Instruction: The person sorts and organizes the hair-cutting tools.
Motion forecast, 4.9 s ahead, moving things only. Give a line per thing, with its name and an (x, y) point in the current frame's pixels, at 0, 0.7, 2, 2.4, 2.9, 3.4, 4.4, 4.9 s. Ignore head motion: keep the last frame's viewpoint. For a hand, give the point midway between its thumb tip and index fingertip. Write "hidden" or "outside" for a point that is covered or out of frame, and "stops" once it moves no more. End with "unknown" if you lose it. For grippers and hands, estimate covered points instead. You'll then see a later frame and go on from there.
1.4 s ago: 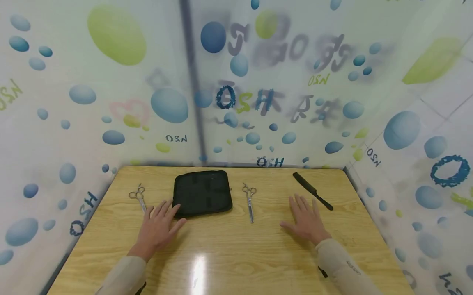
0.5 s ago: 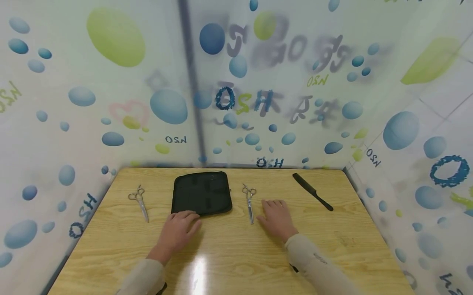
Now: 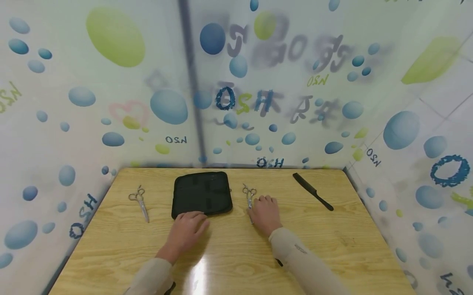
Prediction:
silver thinning scissors: (250, 202) (250, 201) (249, 204) (241, 213) (233, 221) (231, 223) (216, 217) (201, 213)
left hand: (204, 221) (209, 221) (215, 216) (221, 214) (228, 221) (226, 224) (208, 220) (194, 217)
right hand: (248, 209) (248, 207) (249, 204) (240, 211) (232, 220) (230, 221) (238, 201) (228, 193)

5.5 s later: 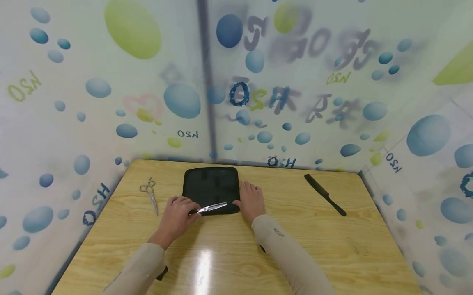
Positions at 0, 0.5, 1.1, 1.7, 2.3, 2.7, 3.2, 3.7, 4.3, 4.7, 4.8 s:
silver thinning scissors: (203, 210) (202, 209) (204, 208) (206, 204) (207, 201) (209, 202) (211, 200) (213, 199) (217, 200) stops
black tool case: (211, 191) (217, 196) (226, 205) (237, 216) (241, 221) stops
left hand: (196, 213) (196, 213) (197, 210) (199, 206) (202, 203) (203, 202) (206, 201) (208, 200) (211, 201) stops
right hand: (233, 191) (236, 196) (246, 206) (258, 217) (261, 222) stops

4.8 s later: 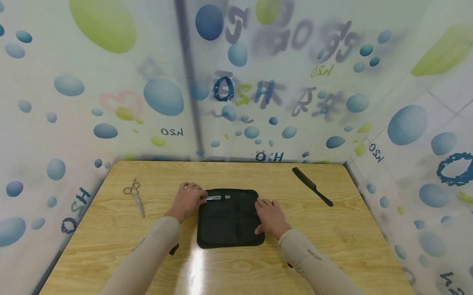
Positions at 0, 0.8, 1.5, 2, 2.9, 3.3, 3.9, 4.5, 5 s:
silver thinning scissors: (208, 198) (212, 198) (216, 198) (217, 199) (216, 198) (217, 198) (217, 199) (221, 198) (224, 198)

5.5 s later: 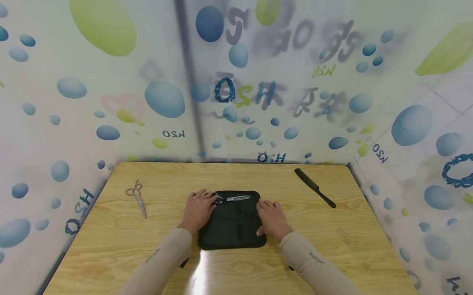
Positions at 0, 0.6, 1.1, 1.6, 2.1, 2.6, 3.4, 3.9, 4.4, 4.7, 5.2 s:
silver cutting scissors: (138, 198) (138, 198) (138, 198) (138, 198) (138, 198) (136, 197) (136, 198) (142, 198) (142, 199) (146, 200) (160, 198)
left hand: (213, 201) (214, 201) (215, 201) (211, 199) (183, 196) (148, 197) (137, 207) (137, 206) (135, 208) (140, 211) (156, 205)

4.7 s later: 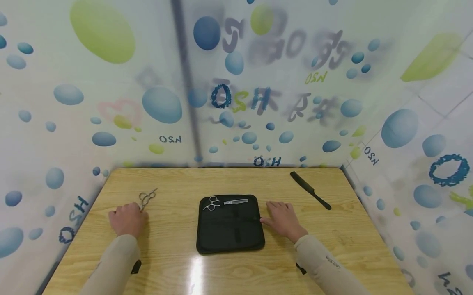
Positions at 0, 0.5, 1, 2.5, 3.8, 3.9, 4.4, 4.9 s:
silver cutting scissors: (143, 206) (157, 203) (183, 203) (228, 218) (236, 228) (237, 229) (241, 220) (250, 215)
left hand: (137, 216) (153, 211) (176, 209) (220, 222) (225, 226) (226, 225) (206, 208) (199, 225)
right hand: (260, 212) (257, 212) (252, 213) (236, 212) (234, 229) (234, 229) (241, 224) (249, 219)

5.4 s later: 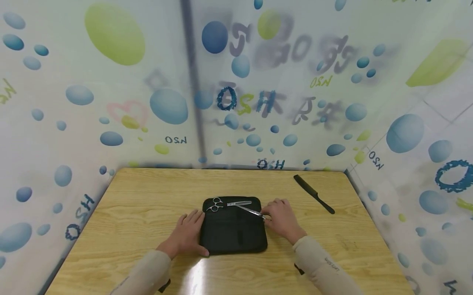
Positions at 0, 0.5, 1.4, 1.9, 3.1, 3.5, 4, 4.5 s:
silver cutting scissors: (259, 215) (265, 215) (262, 215) (259, 214) (250, 214) (245, 214) stops
right hand: (259, 218) (265, 217) (260, 215) (257, 213) (247, 213) (244, 213) (246, 212) (257, 212)

